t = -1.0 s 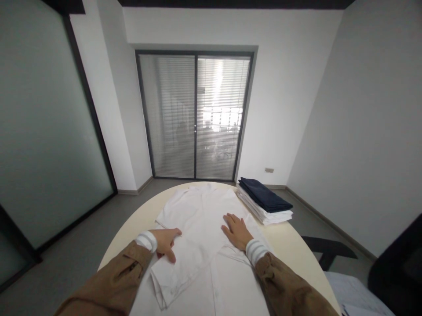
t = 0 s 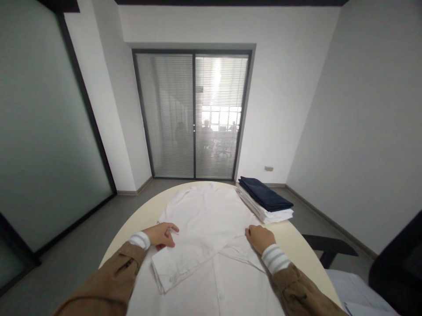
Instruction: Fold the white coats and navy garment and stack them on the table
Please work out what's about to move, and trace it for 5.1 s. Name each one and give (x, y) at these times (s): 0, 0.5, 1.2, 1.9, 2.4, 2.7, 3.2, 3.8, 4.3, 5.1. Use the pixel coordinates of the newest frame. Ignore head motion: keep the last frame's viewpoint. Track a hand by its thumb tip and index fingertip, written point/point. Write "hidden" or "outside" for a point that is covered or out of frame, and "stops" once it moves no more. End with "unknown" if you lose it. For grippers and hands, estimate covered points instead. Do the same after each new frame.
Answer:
white coat: (207, 248) (206, 242) (205, 230) (206, 232) (204, 238) (205, 242) (207, 250) (210, 247) (215, 244) (218, 247)
left hand: (173, 242)/(176, 231) (172, 206)/(170, 205) (174, 189)/(173, 189) (191, 203)/(188, 196) (177, 205)/(172, 199) (170, 212)/(164, 212) (169, 216)/(168, 207) (178, 211)/(184, 201) (192, 226)/(196, 213) (198, 237)/(196, 234)
right hand: (247, 228)/(252, 234) (245, 231)/(240, 223) (220, 210)/(221, 204) (217, 215)/(221, 206) (221, 212)/(221, 205) (211, 214)/(211, 209) (186, 246)/(190, 225) (180, 258)/(181, 229) (195, 239)/(191, 223) (200, 218)/(198, 218)

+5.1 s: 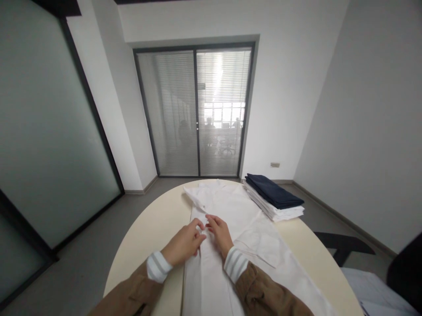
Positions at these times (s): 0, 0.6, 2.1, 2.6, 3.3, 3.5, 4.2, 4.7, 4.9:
white coat: (228, 246) (230, 246) (222, 228) (223, 228) (226, 245) (226, 246) stops
left hand: (206, 236)/(205, 233) (218, 255)/(221, 257) (232, 270)/(228, 264) (211, 243)/(217, 233) (207, 237)/(210, 227) (206, 244)/(210, 229) (214, 260)/(216, 262) (217, 262)/(223, 252) (217, 265)/(222, 239)
right hand: (208, 217)/(205, 217) (213, 224)/(212, 217) (206, 190)/(208, 191) (208, 203)/(214, 195) (215, 226)/(213, 213) (220, 231)/(219, 213) (223, 234)/(224, 219) (224, 232)/(224, 219) (234, 229)/(232, 220)

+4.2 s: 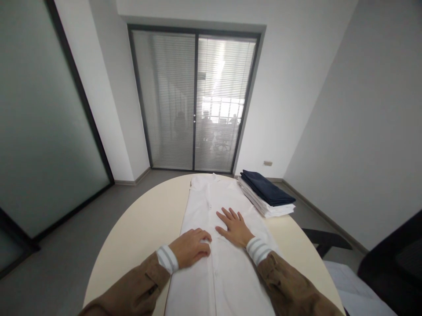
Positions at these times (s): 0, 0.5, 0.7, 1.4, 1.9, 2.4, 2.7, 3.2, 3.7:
white coat: (220, 241) (220, 240) (220, 242) (218, 242) (212, 240) (205, 241) (206, 244) stops
left hand: (206, 254)/(208, 256) (209, 256)/(216, 246) (209, 258)/(215, 233) (206, 244)/(210, 227) (206, 239)/(208, 223) (206, 239)/(207, 221) (204, 232)/(207, 220) (206, 234)/(211, 225) (206, 242)/(210, 227)
right hand: (216, 229)/(217, 213) (217, 227)/(218, 213) (227, 223)/(226, 214) (254, 225)/(249, 216) (223, 224)/(218, 203) (211, 242)/(212, 219) (214, 261)/(211, 245) (206, 270)/(199, 262) outside/(196, 298)

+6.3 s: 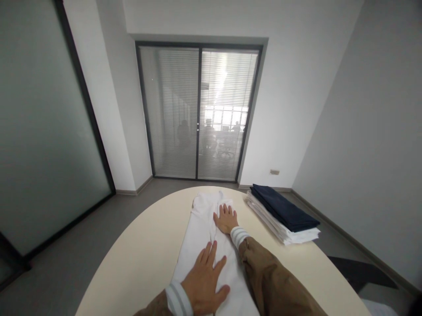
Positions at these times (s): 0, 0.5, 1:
left hand: (230, 293)/(227, 259) (230, 300)/(232, 280) (231, 298)/(234, 285)
right hand: (215, 213)/(221, 206) (206, 200)/(206, 198) (218, 193)/(217, 191)

